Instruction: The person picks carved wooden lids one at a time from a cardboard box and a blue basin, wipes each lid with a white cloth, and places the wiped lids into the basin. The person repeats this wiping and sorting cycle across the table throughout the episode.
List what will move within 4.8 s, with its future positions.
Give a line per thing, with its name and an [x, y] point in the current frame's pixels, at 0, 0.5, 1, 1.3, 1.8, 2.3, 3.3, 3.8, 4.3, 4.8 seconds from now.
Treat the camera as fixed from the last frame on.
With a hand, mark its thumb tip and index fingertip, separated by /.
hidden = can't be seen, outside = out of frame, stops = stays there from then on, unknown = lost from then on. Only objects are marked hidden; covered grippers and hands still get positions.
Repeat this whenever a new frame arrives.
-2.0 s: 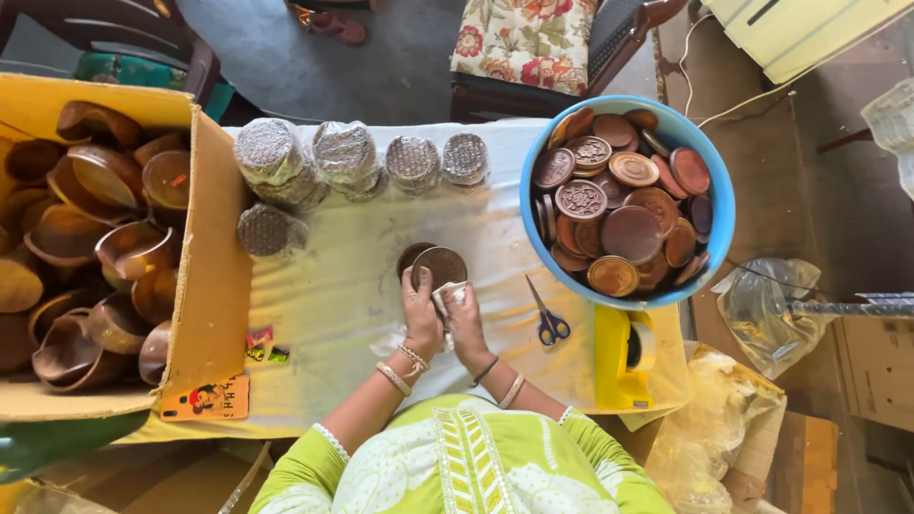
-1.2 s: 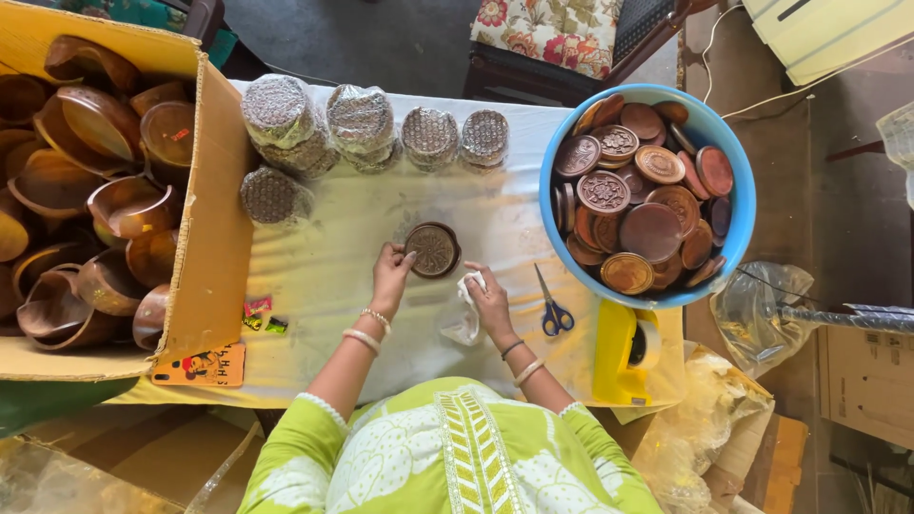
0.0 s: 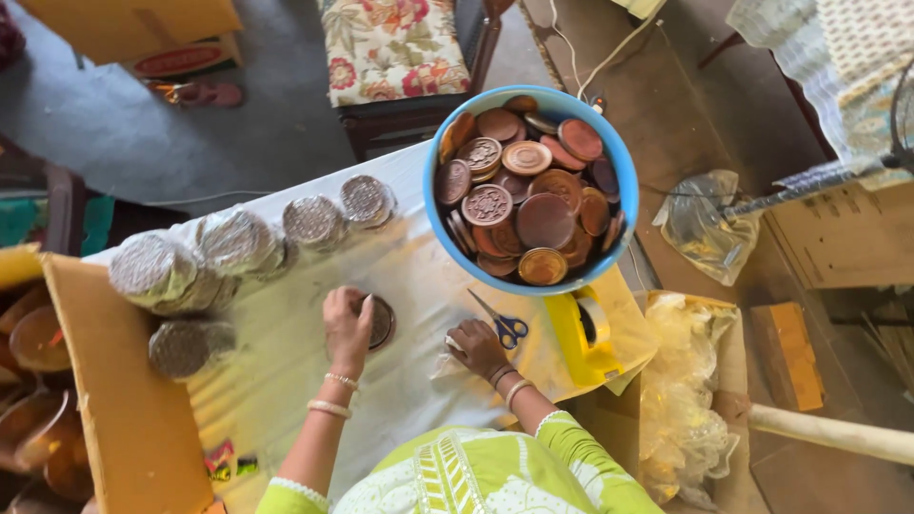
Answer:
white cloth: [448, 358] [456, 365] [452, 363] [450, 360] [394, 343] [416, 382] [432, 378] [439, 374] [475, 344] [475, 344]
ring-patterned brown wooden lid: [526, 158] [527, 163] [516, 191] [404, 307] [390, 341] [400, 356] [360, 323] [359, 322] [359, 325] [368, 325]
left hand: [369, 299]/[359, 299] [520, 186]/[527, 150] [513, 198]/[534, 174] [401, 279]/[419, 275] [377, 333]/[399, 318] [377, 341]/[384, 341] [340, 330]/[333, 333] [366, 342]/[362, 325] [349, 341]/[334, 331] [357, 335]/[345, 319]
right hand: [450, 348]/[450, 335] [456, 351]/[457, 339] [455, 350]/[457, 340] [451, 345]/[454, 335] [383, 351]/[375, 327] [411, 348]/[405, 351] [429, 341]/[430, 342] [433, 340]/[436, 338] [391, 328]/[387, 312] [383, 317]/[384, 305]

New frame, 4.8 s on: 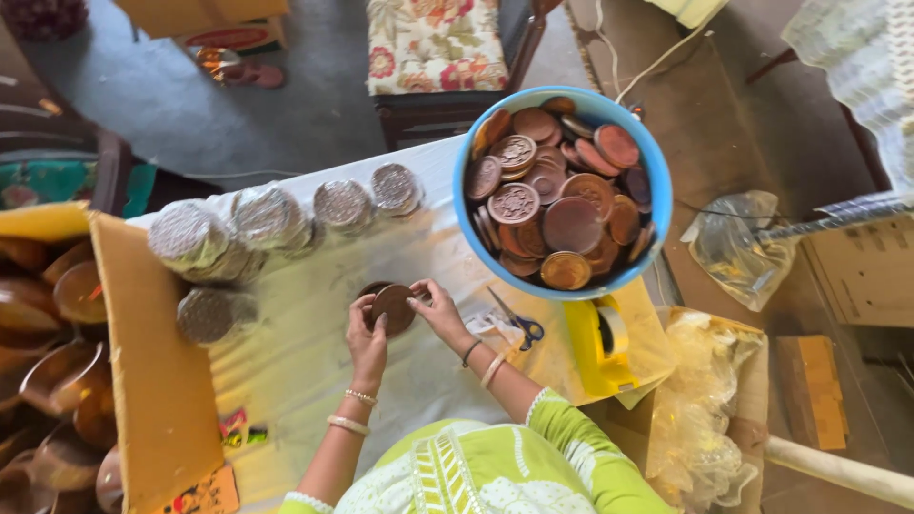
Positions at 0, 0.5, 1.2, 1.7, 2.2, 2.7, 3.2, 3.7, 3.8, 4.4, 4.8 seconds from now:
ring-patterned brown wooden lid: [394, 308] [575, 247] [631, 236] [655, 215] stops
plain reddish-brown wooden lid: hidden hidden hidden hidden [543, 131] [573, 111] [571, 129] [571, 129] [571, 129] hidden hidden
orange and pink wooden lid: hidden hidden hidden hidden hidden hidden [503, 134] [503, 134] [503, 134] [509, 136] [551, 108]
left hand: [384, 316]/[374, 299] [435, 313]/[436, 305] [491, 271]/[497, 263] [527, 146]/[531, 136] [554, 139]/[543, 122] [561, 95]/[567, 79] [591, 170]/[609, 160] [548, 143]/[551, 129] [544, 141]/[538, 126] [559, 145]/[548, 131] [532, 97]/[540, 78]
right hand: [410, 302]/[413, 291] [595, 260]/[600, 250] [616, 249]/[633, 238] [627, 239]/[634, 231] [632, 240]/[638, 233] [631, 239]/[637, 233] [629, 238]/[636, 231] [630, 241]/[636, 234] stops

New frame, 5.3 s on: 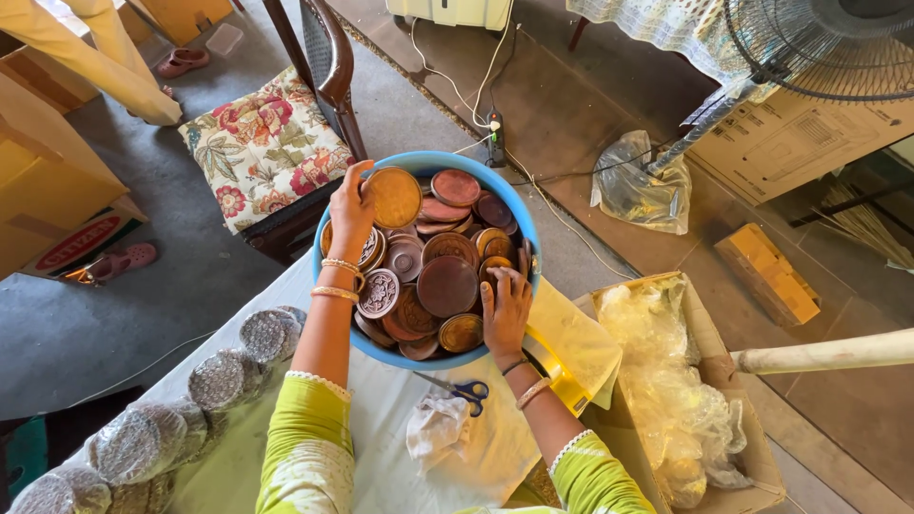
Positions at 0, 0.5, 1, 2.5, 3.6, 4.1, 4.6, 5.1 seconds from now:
orange and pink wooden lid: [390, 197] [397, 204] [482, 223] [479, 210] stops
pale-rimmed wooden lid: hidden hidden hidden [408, 213] [389, 205] stops
golden-brown wooden lid: hidden hidden hidden hidden [355, 234] [355, 221] [334, 310] [338, 499]
left hand: [369, 182]/[368, 161] [389, 206]/[387, 185] [476, 260]/[490, 240] [381, 220]/[379, 212] [352, 238]/[349, 224] [331, 221]/[330, 217] [286, 290]/[340, 262] [296, 491]/[329, 451]
right hand: [484, 282]/[489, 268] [483, 280]/[489, 266] [486, 280]/[501, 263] [488, 280]/[498, 267] [490, 279]/[499, 267] [489, 280]/[498, 267] [489, 281]/[498, 268] [479, 355]/[479, 340]

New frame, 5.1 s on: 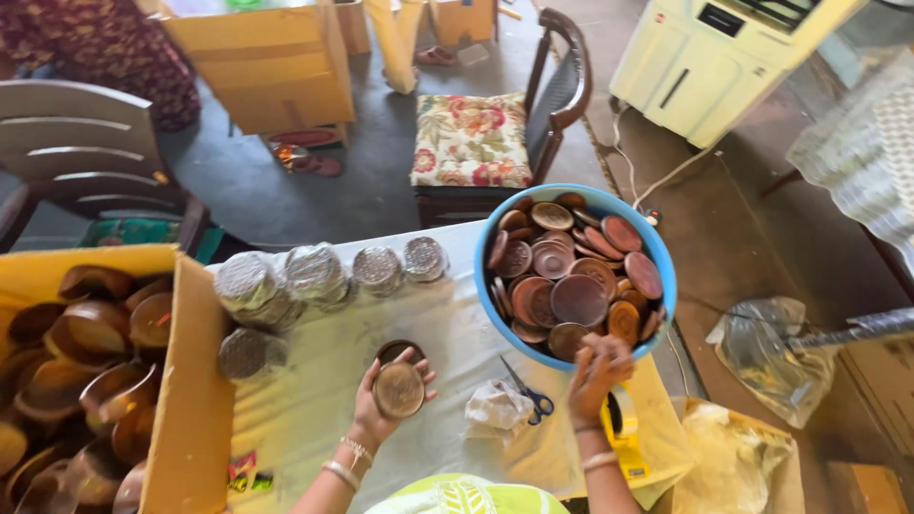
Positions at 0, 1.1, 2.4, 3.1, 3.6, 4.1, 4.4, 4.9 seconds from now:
white cloth: [496, 408] [422, 377] [440, 411] stops
dark floral-carved wooden lid: [398, 354] [398, 354] [398, 354] [398, 354] [398, 354] [409, 360] [416, 352] [455, 344]
golden-brown wooden lid: [398, 388] [421, 413] [398, 360] [400, 363] [364, 367] [383, 357] [373, 355] [405, 363]
left hand: [376, 360]/[412, 350] [410, 394]/[425, 387] [379, 368]/[373, 366] [385, 368]/[381, 363] [348, 383]/[350, 380] [367, 372]/[369, 368] [357, 369]/[360, 365] [391, 368]/[381, 367]
right hand: [583, 349]/[588, 338] [426, 377]/[421, 376] [415, 358]/[417, 344] [420, 350]/[418, 343] [416, 355]/[418, 347] [421, 351]/[428, 339] [430, 341]/[430, 339] [472, 340]/[472, 336]

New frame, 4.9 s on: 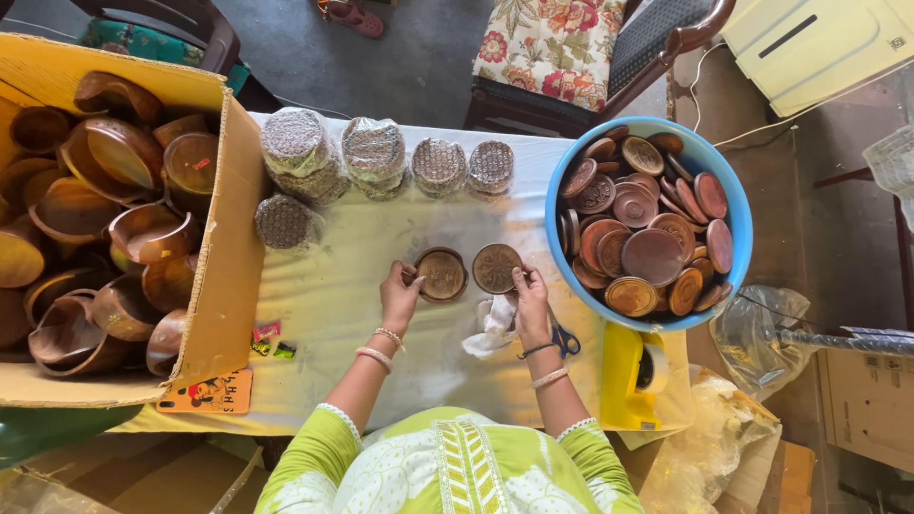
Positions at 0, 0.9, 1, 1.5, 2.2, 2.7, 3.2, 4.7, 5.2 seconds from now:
white cloth: [490, 327] [490, 327] [490, 327] [490, 327] [524, 339] [532, 338] [529, 334] [470, 319] [481, 305]
dark floral-carved wooden lid: [497, 268] [435, 271] stops
smooth dark maroon wooden lid: [651, 256] [651, 256] [651, 256] [651, 256] [651, 256] [649, 257] [648, 181] [645, 149] [645, 149]
left hand: [424, 276]/[414, 272] [418, 280]/[410, 271] [418, 280]/[409, 272] [414, 274]/[404, 268] [616, 276]/[623, 270] [657, 245]/[663, 223] [653, 200]/[657, 179] [460, 321]/[468, 305] [436, 310]/[438, 296]
right hand: [517, 268]/[516, 264] [446, 271]/[457, 256] [445, 271]/[456, 255] [465, 276]/[477, 264] [512, 358]/[531, 332] [513, 357]/[531, 334] [512, 355]/[529, 333] [461, 339]/[468, 306] [494, 297]/[481, 297]

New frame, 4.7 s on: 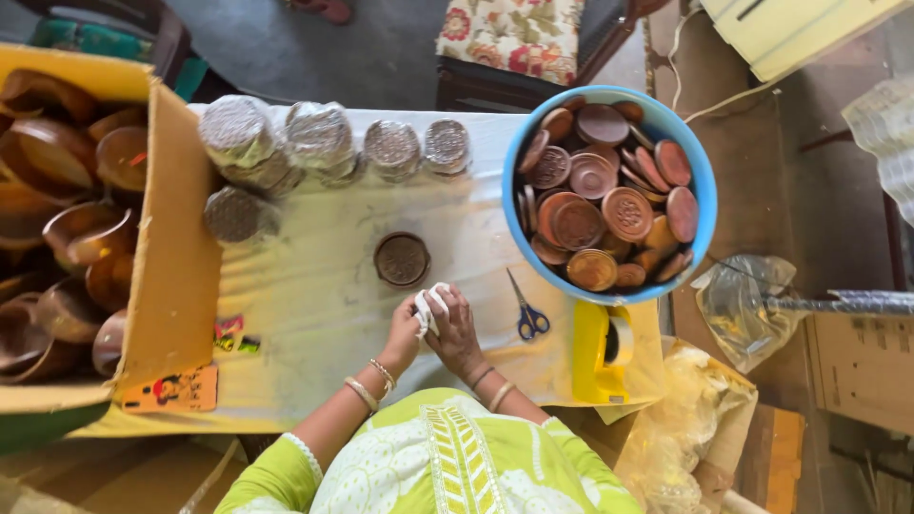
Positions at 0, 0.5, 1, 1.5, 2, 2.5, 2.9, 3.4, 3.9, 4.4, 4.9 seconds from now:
white cloth: [428, 308] [446, 294] [473, 300] [481, 296] [481, 296] [481, 296] [466, 298] [512, 296] [538, 305] [550, 305] [562, 319]
ring-patterned brown wooden lid: [420, 313] [417, 303] [411, 260] stops
left hand: [426, 311]/[434, 294] [402, 301]/[403, 287] [397, 261]/[383, 255] [391, 267]/[380, 254] [393, 270]/[382, 258] [391, 270]/[380, 261] [395, 274]/[389, 259] [406, 280]/[413, 260] [427, 283]/[419, 261] [431, 286]/[416, 255] [430, 285]/[412, 255]
right hand: [423, 329]/[427, 295] [459, 284]/[447, 286] [476, 301]/[490, 272] [427, 282]/[429, 252] [424, 277]/[423, 252] [434, 276]/[436, 249] [454, 302]/[461, 277] [511, 308]/[501, 295] [525, 317]/[529, 301] [537, 319]/[540, 305] [662, 237]/[660, 231]

